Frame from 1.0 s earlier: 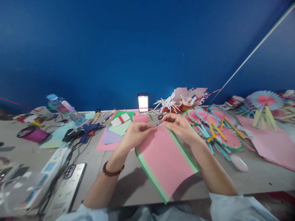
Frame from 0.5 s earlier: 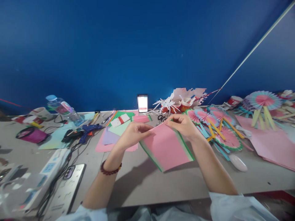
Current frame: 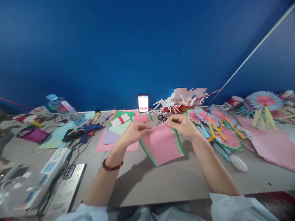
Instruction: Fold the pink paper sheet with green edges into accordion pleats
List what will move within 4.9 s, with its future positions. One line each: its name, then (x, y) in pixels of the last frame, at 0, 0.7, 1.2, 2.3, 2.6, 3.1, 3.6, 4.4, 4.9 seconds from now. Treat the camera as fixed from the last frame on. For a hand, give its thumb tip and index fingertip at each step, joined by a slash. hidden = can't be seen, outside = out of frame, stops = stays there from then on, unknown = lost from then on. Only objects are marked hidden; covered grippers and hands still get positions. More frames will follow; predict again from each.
pink paper sheet with green edges: (162, 144) (168, 135) (167, 137) (152, 133) stops
left hand: (155, 131)/(154, 133) (152, 129)/(151, 126) (150, 126)/(150, 128) (149, 150)/(150, 150) (149, 147)/(151, 148) (148, 147)/(150, 148) (148, 146)/(149, 141) (153, 161)/(156, 151) (153, 162)/(156, 151)
right hand: (163, 123)/(166, 125) (169, 117)/(171, 119) (170, 117)/(171, 118) (163, 147)/(162, 147) (163, 145)/(164, 147) (164, 145)/(164, 145) (165, 144)/(163, 145) (161, 156)/(155, 149) (162, 157)/(155, 148)

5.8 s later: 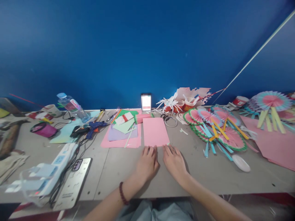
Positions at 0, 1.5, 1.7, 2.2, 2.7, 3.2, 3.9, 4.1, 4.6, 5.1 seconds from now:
left hand: (154, 159)/(159, 147) (147, 145)/(148, 146) (147, 145)/(148, 146) (147, 146)/(149, 148) (149, 148)/(152, 147) (154, 154)/(160, 149) (163, 162)/(166, 150) stops
right hand: (167, 155)/(159, 148) (170, 144)/(166, 144) (170, 144)/(166, 145) (170, 145)/(167, 148) (172, 146)/(166, 147) (170, 148)/(165, 149) (172, 158)/(165, 151) stops

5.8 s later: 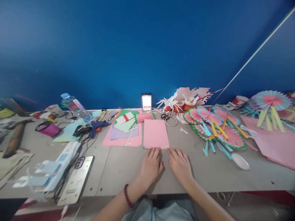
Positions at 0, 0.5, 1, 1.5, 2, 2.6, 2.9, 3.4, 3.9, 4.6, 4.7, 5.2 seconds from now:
left hand: (161, 161)/(162, 149) (146, 151)/(149, 147) (145, 146)/(147, 148) (144, 146)/(146, 148) (143, 146)/(146, 147) (142, 146)/(146, 147) (144, 147)/(149, 147) (149, 161)/(152, 149) (153, 162)/(153, 149) (148, 156)/(153, 147) (145, 152)/(150, 146) (148, 150)/(148, 152)
right hand: (172, 156)/(167, 149) (172, 157)/(166, 150) (172, 157)/(166, 150) (172, 157)/(166, 150) (172, 157)/(166, 150) (171, 156)/(164, 149) (165, 158)/(160, 150) (163, 159)/(160, 150) (163, 159)/(158, 150) (163, 158)/(161, 150) (164, 157)/(162, 150) (163, 158)/(159, 150)

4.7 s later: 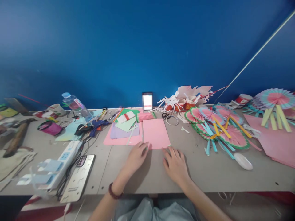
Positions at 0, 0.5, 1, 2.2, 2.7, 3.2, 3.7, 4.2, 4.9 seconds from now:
left hand: (146, 151)/(151, 145) (148, 149)/(149, 151) (147, 148)/(148, 150) (149, 162)/(153, 151) (154, 161)/(154, 150) (153, 147)/(152, 147) (153, 148)/(153, 149) (151, 146)/(153, 147) (159, 164)/(160, 151)
right hand: (165, 156)/(162, 149) (164, 157)/(160, 149) (164, 157)/(160, 150) (164, 157)/(159, 150) (164, 156)/(161, 148) (162, 146)/(162, 145) (162, 145)/(162, 147) (162, 146)/(162, 146) (164, 159)/(158, 151)

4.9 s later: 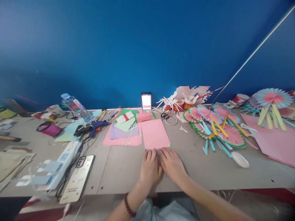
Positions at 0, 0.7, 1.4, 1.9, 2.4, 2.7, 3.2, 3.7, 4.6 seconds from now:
pink paper sheet with green edges: (155, 134) (155, 134) (155, 134) (155, 134) (156, 135) (150, 136) (160, 139) (160, 153) (160, 158)
left hand: (158, 164)/(159, 151) (157, 164)/(158, 150) (155, 163)/(157, 149) (148, 151)/(151, 150) (147, 146)/(149, 147) (140, 128)/(142, 130) (153, 129)/(156, 126) (149, 131)/(146, 136) (149, 136)/(150, 139)
right hand: (163, 158)/(158, 151) (164, 158)/(158, 150) (164, 158)/(161, 149) (166, 154)/(163, 148) (166, 152)/(161, 150) (163, 132)/(158, 129) (157, 124)/(159, 123) (166, 127)/(168, 125) (163, 135)/(163, 133)

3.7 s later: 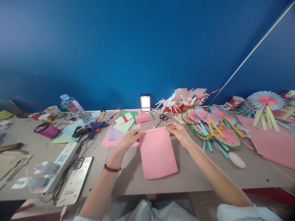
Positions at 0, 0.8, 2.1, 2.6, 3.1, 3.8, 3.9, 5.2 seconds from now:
pink paper sheet with green edges: (158, 153) (159, 159) (158, 161) (153, 128) (153, 133) stops
left hand: (147, 132)/(145, 137) (148, 137)/(148, 140) (149, 139)/(149, 140) (143, 122)/(147, 122) (147, 147)/(149, 148) (158, 143)/(159, 146) (159, 143)/(159, 145) (157, 142)/(157, 144)
right hand: (164, 128)/(166, 126) (162, 136)/(162, 135) (162, 138)/(163, 138) (168, 119)/(164, 121) (165, 144)/(164, 148) (166, 143)/(165, 145) stops

